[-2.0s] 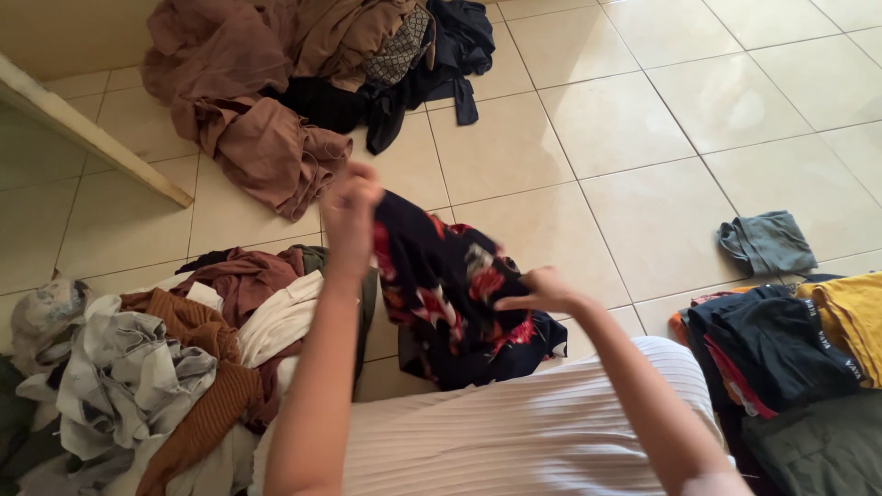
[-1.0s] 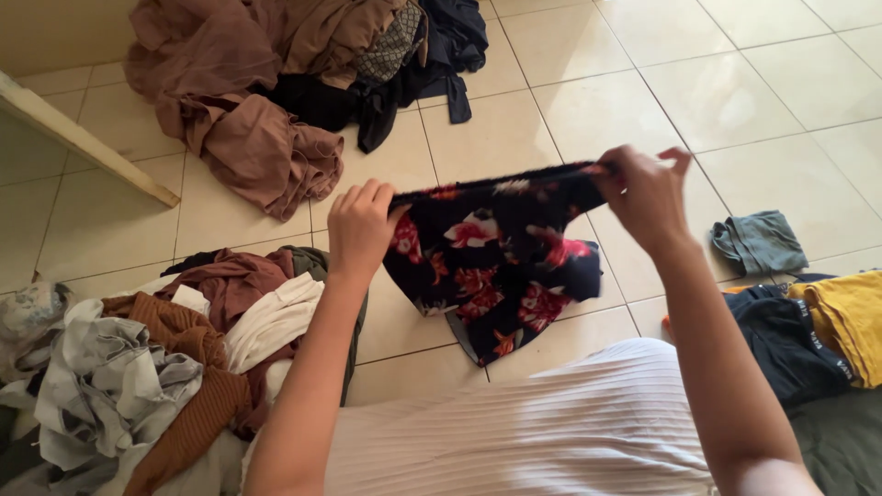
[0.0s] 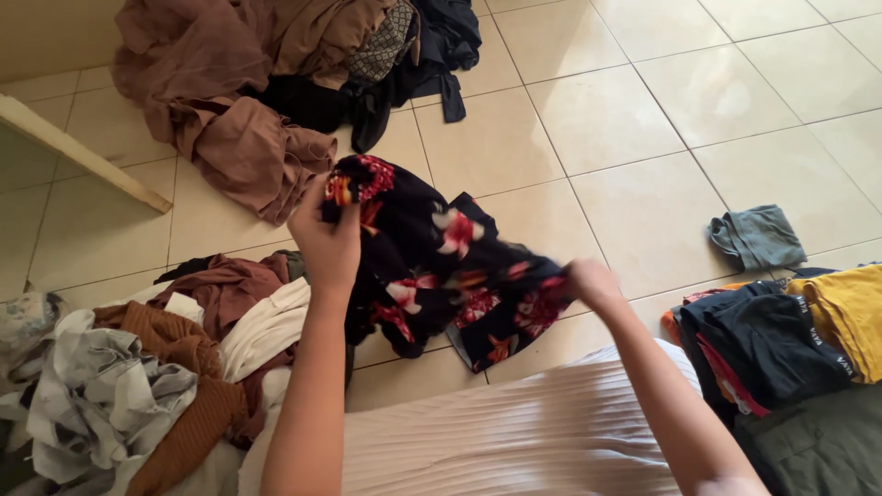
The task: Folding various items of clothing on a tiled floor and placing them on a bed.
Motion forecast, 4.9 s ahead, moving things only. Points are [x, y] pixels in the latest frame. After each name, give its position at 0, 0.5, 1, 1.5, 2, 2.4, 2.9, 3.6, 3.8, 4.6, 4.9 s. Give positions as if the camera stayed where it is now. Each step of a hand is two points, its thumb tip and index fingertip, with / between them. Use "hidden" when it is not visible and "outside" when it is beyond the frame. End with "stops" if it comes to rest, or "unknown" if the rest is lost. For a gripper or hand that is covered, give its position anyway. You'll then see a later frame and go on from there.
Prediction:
navy floral pants: [434, 269] [464, 294] [496, 249] [471, 160] [460, 97] [438, 43] [440, 72] [466, 73] [473, 77] [464, 129] [479, 155]
left hand: [363, 196]/[363, 183] [460, 244]/[457, 222] [423, 257]/[415, 235] outside outside outside outside outside outside outside outside
right hand: [562, 291]/[570, 289] [464, 292]/[457, 248] [565, 158]/[561, 157] outside outside outside outside outside outside outside outside

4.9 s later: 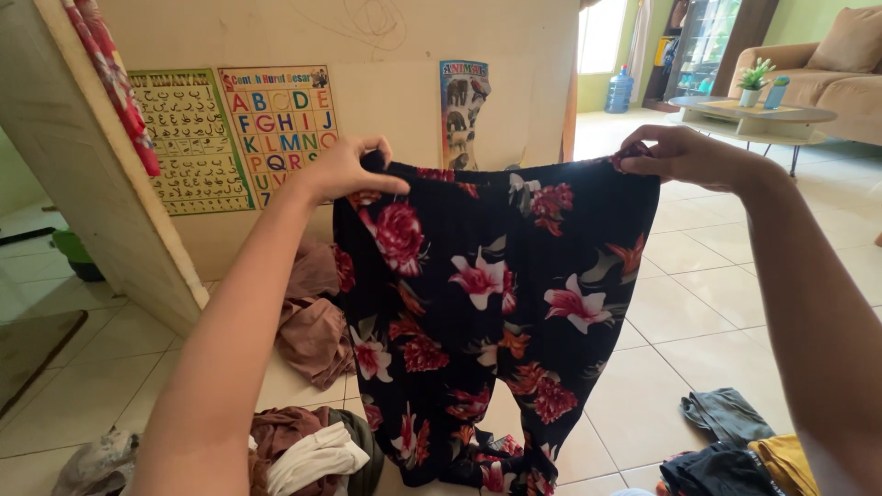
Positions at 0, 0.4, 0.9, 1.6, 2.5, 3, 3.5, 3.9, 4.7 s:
navy floral pants: [482, 310] [485, 312] [478, 301] [511, 375] [491, 355] [519, 354] [545, 346] [524, 336] [537, 364]
left hand: [404, 188]/[387, 172] [377, 165]/[371, 164] [369, 158]/[365, 143] [428, 184]/[441, 180] [510, 181]/[487, 180] [485, 254]/[475, 241] [515, 351]/[517, 344] [455, 353]/[456, 342] [412, 425]/[417, 417]
right hand: [627, 165]/[616, 159] [629, 171]/[629, 179] [619, 160]/[616, 146] [605, 233]/[614, 222] [504, 237]/[504, 213] [493, 237]/[496, 203] [525, 209]/[527, 191] [561, 184]/[570, 181] [696, 220]/[701, 236]

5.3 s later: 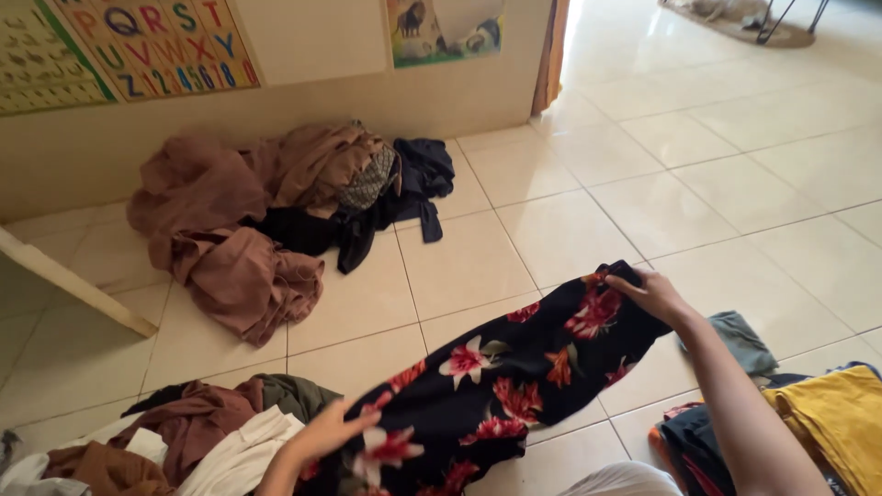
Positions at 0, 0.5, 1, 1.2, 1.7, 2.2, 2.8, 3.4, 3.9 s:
navy floral pants: [482, 386] [463, 403] [478, 393] [480, 388] [494, 375] [493, 368] [505, 343] [513, 338] [498, 353]
left hand: [378, 417]/[377, 409] [383, 415]/[375, 410] [374, 425]/[360, 422] [367, 440]/[357, 445] [426, 344]/[442, 354] [415, 446]/[377, 411] [375, 385]/[374, 393] [373, 415]/[371, 424] [351, 435]/[334, 437]
right hand: [609, 279]/[619, 281] [554, 352]/[562, 325] [531, 355]/[537, 326] [530, 355]/[532, 328] [490, 364]/[484, 362] [482, 416]/[477, 378] [521, 370]/[512, 343] [490, 397]/[483, 386] outside/[443, 478]

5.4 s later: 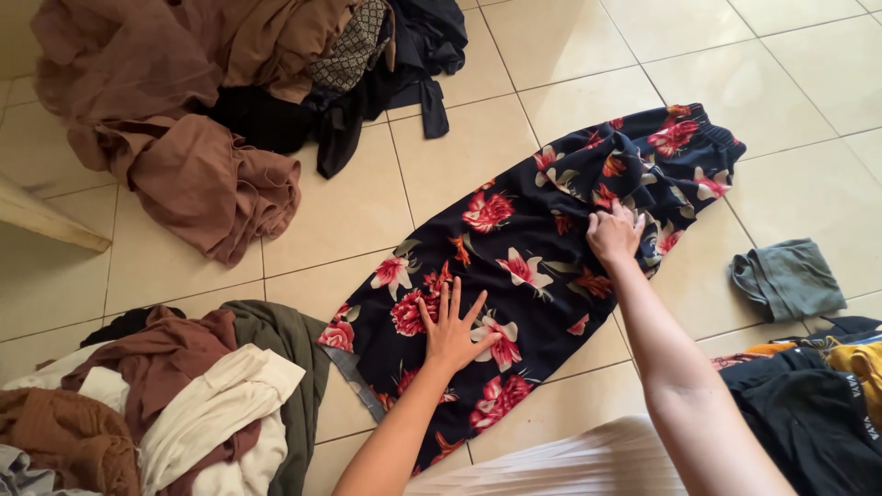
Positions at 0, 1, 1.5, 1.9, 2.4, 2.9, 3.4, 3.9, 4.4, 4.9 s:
navy floral pants: [531, 262] [520, 277] [506, 273] [513, 285] [508, 281] [510, 280] [490, 292] [494, 295] [494, 299] [505, 295]
left hand: [500, 340]/[484, 289] [375, 294]/[402, 294] [328, 315]/[332, 321] [322, 321]/[327, 329] [352, 327]/[338, 334] [342, 325]/[331, 328] [304, 331]/[297, 336] [325, 330]/[314, 331] [320, 334]/[300, 339] [317, 322]/[307, 327]
right hand: [590, 215]/[598, 213] [456, 354]/[455, 344] [441, 375]/[448, 363] [482, 347]/[486, 342] [433, 391]/[437, 384] [456, 407]/[445, 382] [467, 437]/[465, 424] [454, 434]/[456, 434] [424, 471]/[404, 450] [435, 447]/[428, 433]

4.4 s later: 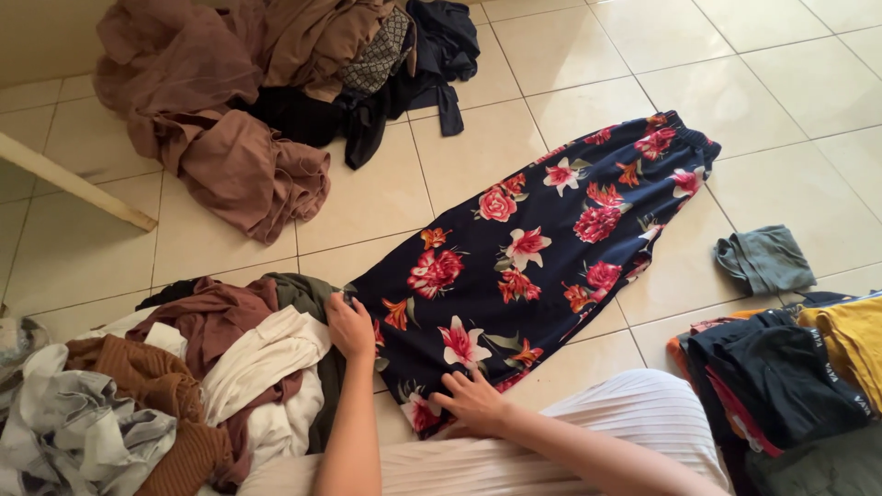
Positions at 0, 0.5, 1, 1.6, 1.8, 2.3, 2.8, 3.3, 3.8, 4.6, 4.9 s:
navy floral pants: [517, 265] [526, 263] [551, 245] [519, 253] [515, 253] [506, 260] [486, 284] [460, 294] [447, 299] [473, 279] [474, 277]
left hand: [357, 296]/[340, 300] [353, 289]/[342, 294] [444, 264]/[413, 263] [394, 278]/[368, 276] [425, 269]/[387, 271] [368, 280]/[373, 290] [428, 265]/[426, 257] [445, 270]/[437, 258] [483, 253]/[467, 231] [496, 300]/[479, 269] [494, 311]/[475, 276]
right hand: [454, 415]/[436, 396] [465, 391]/[458, 381] [543, 311]/[547, 314] [481, 340]/[482, 334] [447, 329]/[443, 320] [468, 289]/[474, 262] [434, 344]/[431, 315] [450, 326]/[452, 294] [475, 297]/[482, 276] [550, 232]/[562, 223] [562, 236]/[570, 207]

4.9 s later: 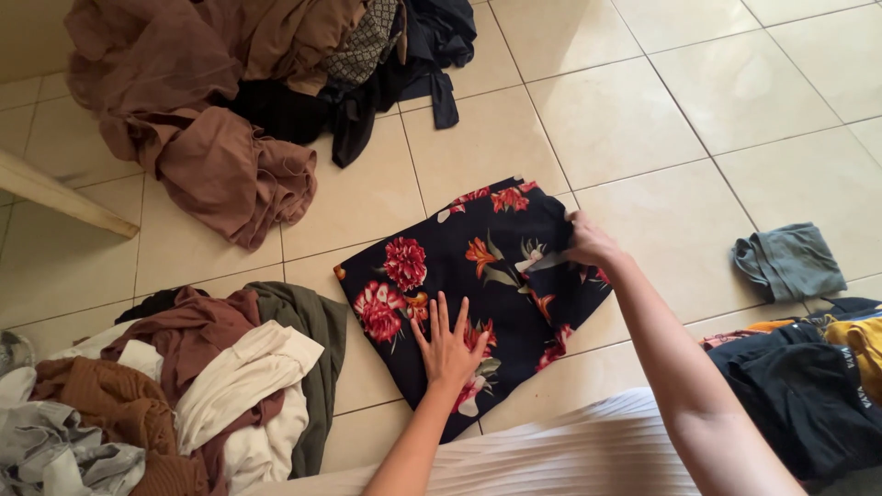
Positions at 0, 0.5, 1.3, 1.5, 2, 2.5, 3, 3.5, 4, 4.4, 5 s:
navy floral pants: [466, 292] [465, 294] [469, 295] [470, 303] [478, 315] [486, 326] [464, 215] [474, 284] [483, 301] [482, 321] [487, 309]
left hand: [485, 332]/[465, 295] [483, 333]/[462, 296] [375, 298]/[344, 288] [375, 303]/[350, 308] [365, 304]/[357, 315] [370, 288]/[375, 293] [337, 196]/[337, 189] [367, 352]/[370, 325] [373, 379]/[385, 370] [371, 259]/[358, 275] [371, 259]/[365, 249]
right hand: [562, 245]/[570, 213] [583, 299]/[591, 272] [539, 239]/[562, 204] [549, 250]/[570, 235] [564, 254]/[588, 246] [565, 248]/[579, 254] [588, 177]/[593, 151] [593, 289]/[583, 284] [573, 295]/[591, 286] [548, 292]/[570, 255] [568, 293]/[596, 300]

